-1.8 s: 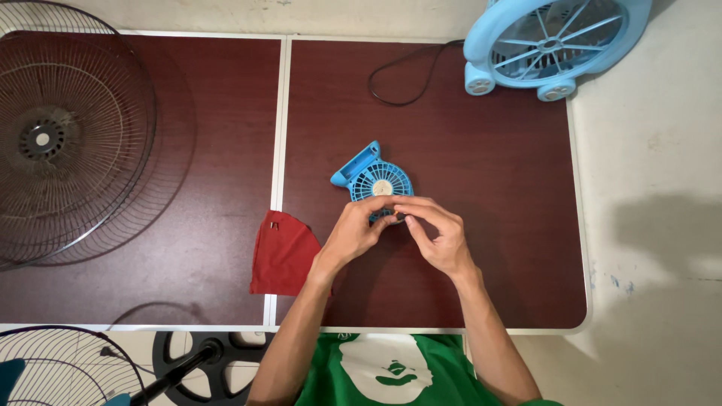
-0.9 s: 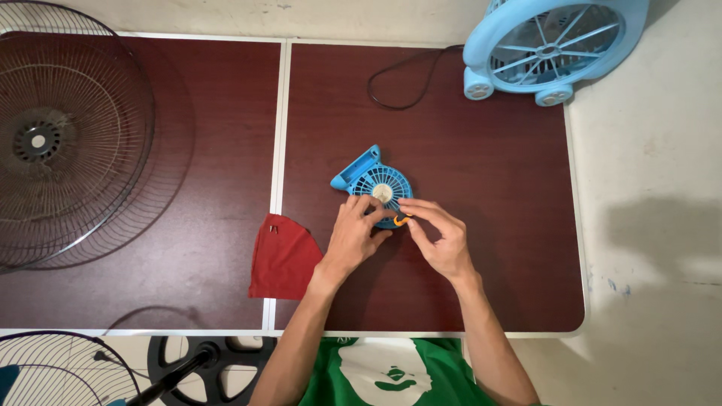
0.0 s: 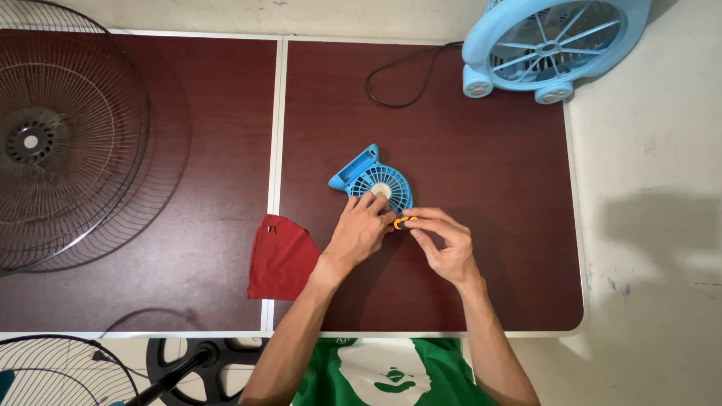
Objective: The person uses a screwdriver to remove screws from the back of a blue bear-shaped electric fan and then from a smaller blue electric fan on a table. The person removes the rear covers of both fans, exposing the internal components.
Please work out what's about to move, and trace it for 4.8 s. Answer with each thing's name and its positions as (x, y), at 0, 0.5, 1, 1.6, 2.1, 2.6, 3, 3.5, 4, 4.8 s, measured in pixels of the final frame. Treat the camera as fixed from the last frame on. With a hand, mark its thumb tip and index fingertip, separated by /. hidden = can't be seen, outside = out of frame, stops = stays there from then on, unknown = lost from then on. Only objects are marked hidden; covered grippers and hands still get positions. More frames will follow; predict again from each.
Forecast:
orange and black screwdriver: (404, 222) (406, 223) (415, 227) (440, 228) (439, 228) (438, 230) (438, 232) (438, 232) (437, 231) (413, 217)
left hand: (390, 228)/(393, 221) (390, 228)/(393, 222) (393, 232)/(393, 223) (389, 233)/(391, 228) (391, 234)/(399, 225) (398, 235)/(399, 227) (400, 236)/(403, 227) (389, 235)/(404, 222) (399, 237)/(399, 226) (342, 226)/(345, 217)
right hand: (412, 230)/(409, 222) (415, 230)/(413, 223) (428, 236)/(427, 227) (459, 232)/(462, 222) (456, 230)/(459, 221) (456, 233)/(458, 222) (456, 234)/(458, 224) (457, 234)/(458, 224) (455, 233)/(457, 223) (437, 215)/(443, 201)

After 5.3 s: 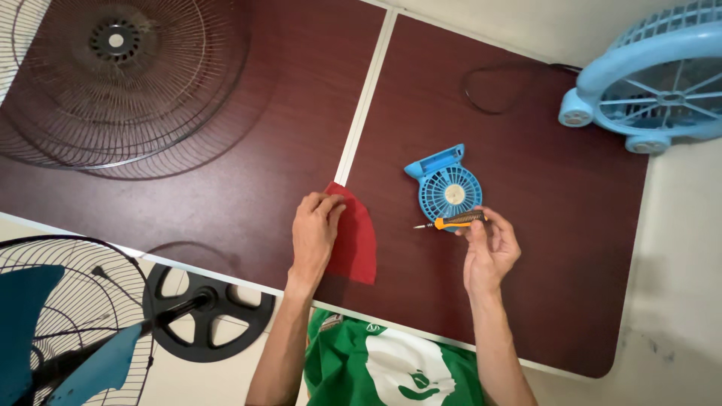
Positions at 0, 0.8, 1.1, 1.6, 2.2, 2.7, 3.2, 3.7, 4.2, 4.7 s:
orange and black screwdriver: (452, 221) (452, 221) (459, 222) (486, 228) (516, 233) (480, 231) (479, 231) (476, 230) (473, 233) (465, 238)
left hand: (341, 205)/(340, 197) (339, 206)/(340, 196) (342, 207)/(343, 195) (406, 222)/(402, 201) (468, 235)/(472, 204) (441, 239)/(453, 221) stops
right hand: (477, 223)/(485, 210) (477, 223)/(483, 210) (484, 224)/(490, 212) (513, 234)/(522, 223) (537, 240)/(544, 232) (490, 237)/(500, 228) (487, 236)/(497, 226) (484, 235)/(492, 226) (465, 237)/(477, 229) (465, 240)/(460, 225)

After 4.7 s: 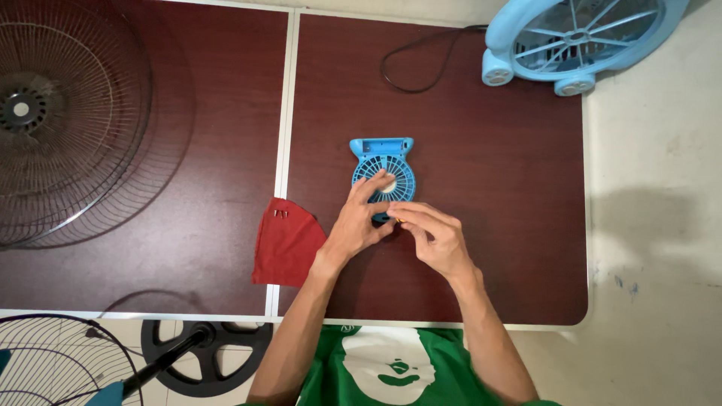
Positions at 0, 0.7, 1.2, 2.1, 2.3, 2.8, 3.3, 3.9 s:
orange and black screwdriver: (403, 219) (408, 212) (405, 209) (406, 205) stops
left hand: (392, 226)/(399, 207) (393, 217)/(403, 197) (402, 215)/(408, 197) (401, 213)/(406, 195) (402, 216)/(407, 193) (402, 215)/(404, 194) (402, 214)/(410, 193) (403, 214)/(408, 189)
right hand: (406, 221)/(393, 208) (417, 214)/(405, 208) (411, 214)/(404, 201) (411, 211)/(407, 196) stops

